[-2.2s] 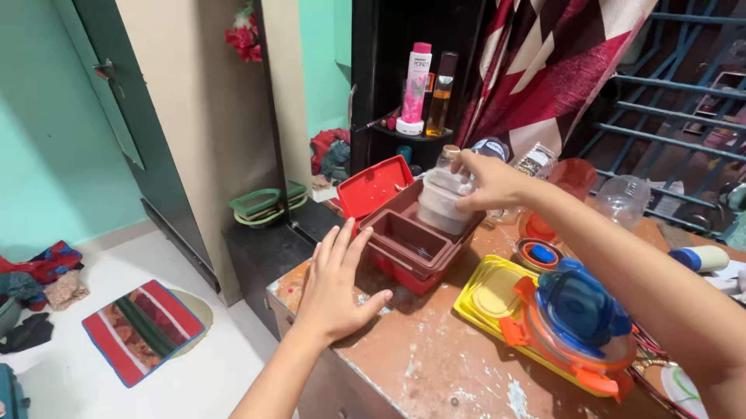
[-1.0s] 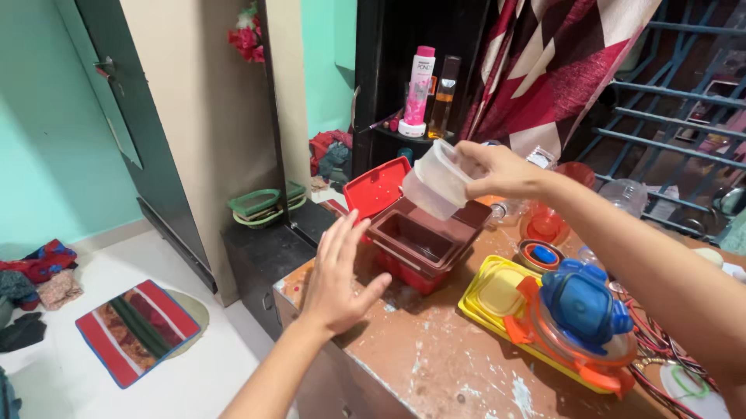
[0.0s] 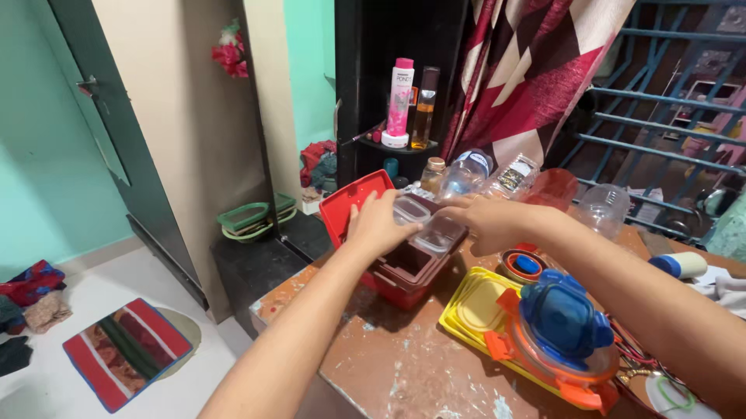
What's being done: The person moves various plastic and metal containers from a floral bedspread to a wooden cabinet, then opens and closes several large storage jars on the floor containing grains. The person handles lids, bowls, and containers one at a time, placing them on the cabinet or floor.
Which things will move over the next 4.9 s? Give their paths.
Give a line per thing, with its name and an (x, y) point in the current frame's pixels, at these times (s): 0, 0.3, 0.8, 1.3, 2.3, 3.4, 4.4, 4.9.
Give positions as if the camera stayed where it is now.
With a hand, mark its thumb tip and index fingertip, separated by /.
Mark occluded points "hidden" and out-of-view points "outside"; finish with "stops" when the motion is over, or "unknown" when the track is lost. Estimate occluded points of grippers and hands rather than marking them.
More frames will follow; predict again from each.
left hand: (420, 229)/(399, 193) (420, 224)/(402, 205) (352, 204)/(330, 164) unknown
right hand: (481, 251)/(434, 215) (491, 256)/(446, 216) (449, 224)/(401, 182) outside unknown

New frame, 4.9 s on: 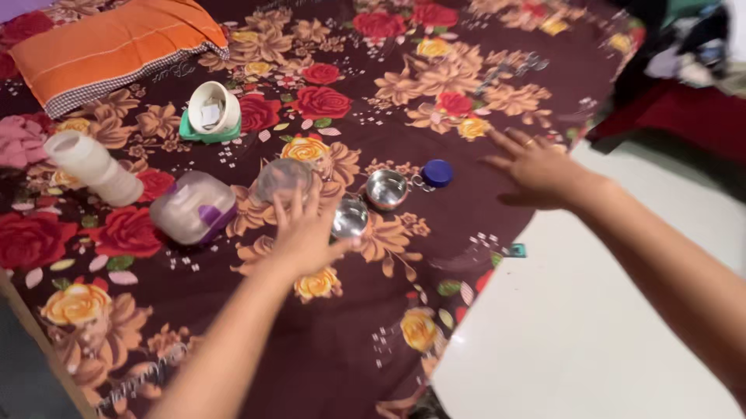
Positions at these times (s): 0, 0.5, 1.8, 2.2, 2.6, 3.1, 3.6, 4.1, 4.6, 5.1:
steel bowl with orange rim: (349, 219) (344, 231) (336, 264) (508, 339) outside hidden hidden hidden hidden hidden
steel bowl with orange rim: (386, 189) (382, 196) (415, 280) outside outside hidden hidden hidden hidden hidden
left hand: (356, 242)/(335, 191) (364, 255)/(339, 219) (351, 279)/(354, 275) (499, 344)/(504, 330) outside unknown
right hand: (499, 202)/(477, 156) (387, 231)/(377, 191) (422, 302)/(418, 287) outside outside unknown

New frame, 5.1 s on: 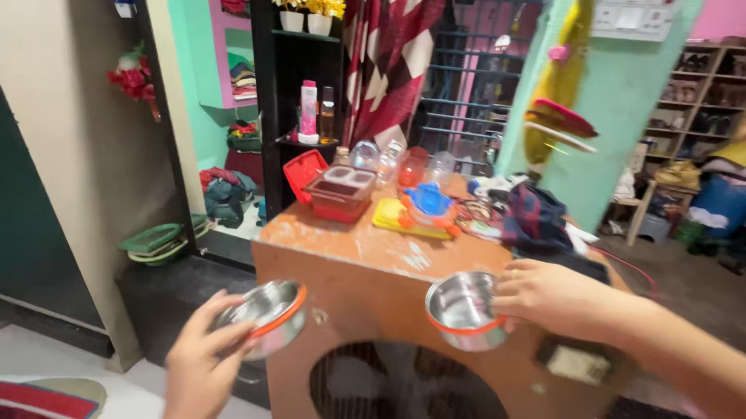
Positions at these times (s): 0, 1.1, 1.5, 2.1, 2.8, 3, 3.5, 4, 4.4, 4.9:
steel bowl with orange rim: (266, 318) (341, 221) (341, 221) hidden hidden hidden hidden hidden hidden hidden
steel bowl with orange rim: (467, 311) (390, 229) (391, 231) hidden hidden hidden hidden hidden hidden hidden
left hand: (253, 341)/(252, 324) (356, 262)/(344, 224) (352, 270)/(340, 238) (668, 277)/(698, 228) outside outside outside outside outside outside
right hand: (514, 327)/(513, 319) (403, 263)/(392, 241) (411, 273)/(403, 252) outside outside outside outside outside outside outside

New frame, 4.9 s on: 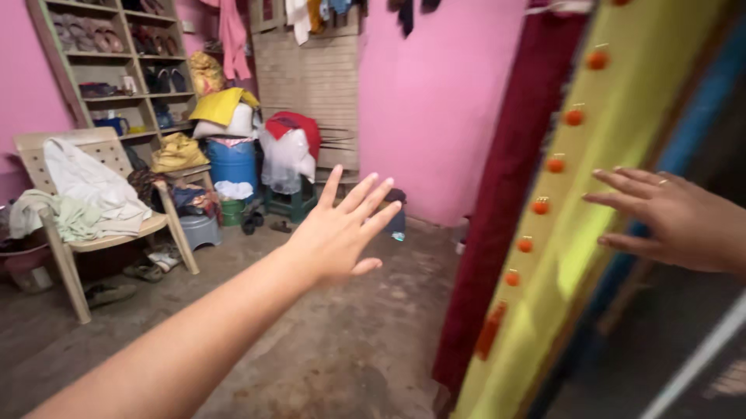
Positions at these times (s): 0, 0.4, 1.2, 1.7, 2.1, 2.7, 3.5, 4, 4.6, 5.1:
left hand: (377, 264)/(396, 199) (286, 202)/(302, 149) (74, 173)/(89, 126) (32, 153)/(48, 115) outside outside outside outside outside outside
right hand: (603, 244)/(590, 194) (417, 200)/(406, 153) (164, 170)/(171, 139) (114, 151)/(125, 126) (43, 140)/(59, 118) outside outside outside outside outside

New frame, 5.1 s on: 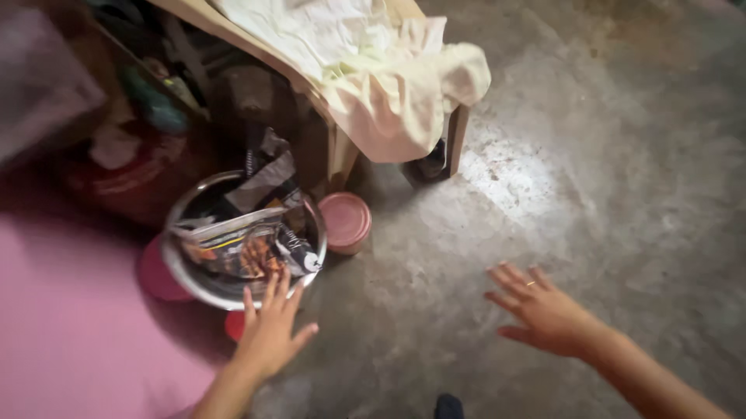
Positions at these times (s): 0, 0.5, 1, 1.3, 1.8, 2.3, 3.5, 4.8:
round pink lid: (343, 219) (343, 219) (342, 212) (346, 218) (367, 247) (382, 265) (447, 304) (445, 308)
translucent tub of grains: (346, 240) (346, 240) (342, 236) (345, 242) (366, 269) (377, 288) (432, 332) (432, 346)
left hand: (314, 329)/(299, 279) (344, 313)/(337, 279) (315, 271)/(318, 251) (307, 265)/(310, 253) (301, 258)/(316, 248) (305, 266)/(314, 253) (427, 321)/(422, 289) (421, 325)/(413, 286)
right hand: (500, 335)/(485, 292) (387, 295)/(373, 268) (351, 228)/(344, 215) (345, 231)/(345, 222) (375, 261)/(372, 249) (402, 281)/(390, 269) (480, 319)/(470, 310) (448, 335)/(442, 319)

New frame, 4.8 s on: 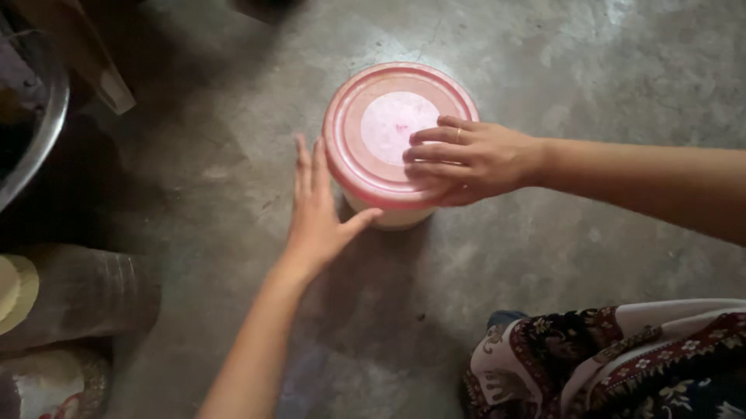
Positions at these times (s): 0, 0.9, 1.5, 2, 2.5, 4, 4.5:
round pink lid: (400, 133) (402, 132) (401, 131) (376, 91) (436, 34) (480, 139) (480, 139)
translucent tub of grains: (396, 198) (396, 198) (396, 198) (396, 198) (396, 198) (395, 148) (316, 88)
left hand: (378, 214)/(316, 139) (376, 222)/(319, 142) (372, 224)/(322, 142) (367, 215)/(298, 148) (371, 222)/(331, 147) (366, 217)/(342, 149) (306, 218)/(258, 160)
right hand: (438, 201)/(407, 167) (457, 196)/(397, 171) (447, 186)/(399, 161) (418, 139)/(378, 130) outside (440, 210)/(420, 198) (364, 142)/(340, 124)

